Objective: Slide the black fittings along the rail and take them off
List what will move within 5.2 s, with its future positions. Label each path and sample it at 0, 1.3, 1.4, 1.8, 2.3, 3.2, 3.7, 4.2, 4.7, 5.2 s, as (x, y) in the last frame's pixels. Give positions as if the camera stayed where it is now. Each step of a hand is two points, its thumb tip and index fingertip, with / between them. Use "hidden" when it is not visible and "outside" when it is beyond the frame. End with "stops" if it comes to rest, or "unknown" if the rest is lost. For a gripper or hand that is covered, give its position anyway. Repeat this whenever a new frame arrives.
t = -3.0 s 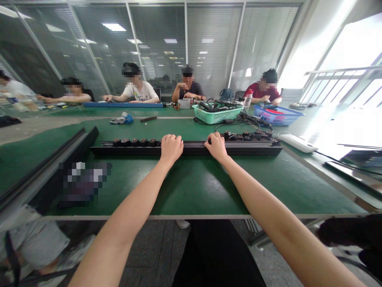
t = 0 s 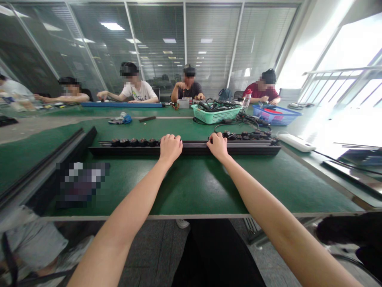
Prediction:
black fitting: (211, 140) (213, 140) (213, 140) (214, 140) (215, 140) (216, 140) (218, 139) (218, 140) (220, 140) (222, 140)
right hand: (211, 141)/(209, 141) (212, 141)/(211, 141) (212, 141)/(211, 141) (213, 141)/(212, 141) (214, 142)/(213, 141) (216, 141)/(215, 140) (218, 141)/(217, 140) (219, 141)/(219, 140) (221, 140)/(220, 139) (223, 140)/(222, 139)

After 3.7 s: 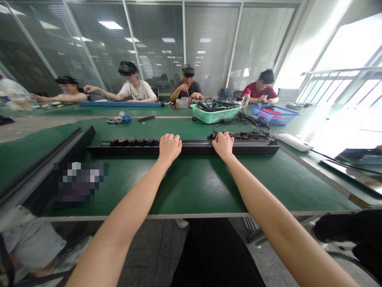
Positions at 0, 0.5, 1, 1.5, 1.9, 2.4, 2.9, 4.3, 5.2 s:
black fitting: (217, 139) (217, 139) (219, 139) (221, 139) (221, 139) (222, 139) (223, 138) (230, 140) (233, 139)
right hand: (217, 140)/(216, 140) (218, 140)/(218, 140) (220, 140)/(219, 139) (222, 140)/(221, 139) (222, 140)/(222, 139) (224, 140)/(224, 139) (224, 141)/(224, 139) (225, 141)/(227, 140) (227, 140)/(228, 140)

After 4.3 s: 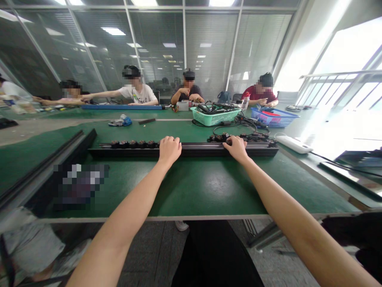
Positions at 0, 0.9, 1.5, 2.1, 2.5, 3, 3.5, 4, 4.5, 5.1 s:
black fitting: (230, 142) (232, 141) (233, 141) (235, 141) (235, 141) (236, 141) (236, 141) (237, 141) stops
right hand: (224, 143)/(226, 142) (227, 142)/(228, 143) (228, 142)/(229, 143) (230, 142)/(231, 144) (230, 141)/(231, 144) (231, 142)/(232, 143) (231, 141)/(233, 143) (232, 142)/(234, 142) (233, 143)/(241, 144) (234, 143)/(242, 144)

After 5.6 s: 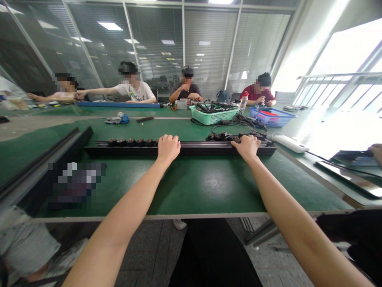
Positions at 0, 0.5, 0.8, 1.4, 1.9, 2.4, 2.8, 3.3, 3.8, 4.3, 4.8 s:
right hand: (233, 142)/(240, 142) (234, 142)/(241, 143) (235, 142)/(242, 143) (236, 142)/(243, 143) (237, 142)/(244, 143) (238, 142)/(245, 143) (238, 143)/(245, 143) (239, 142)/(246, 143) stops

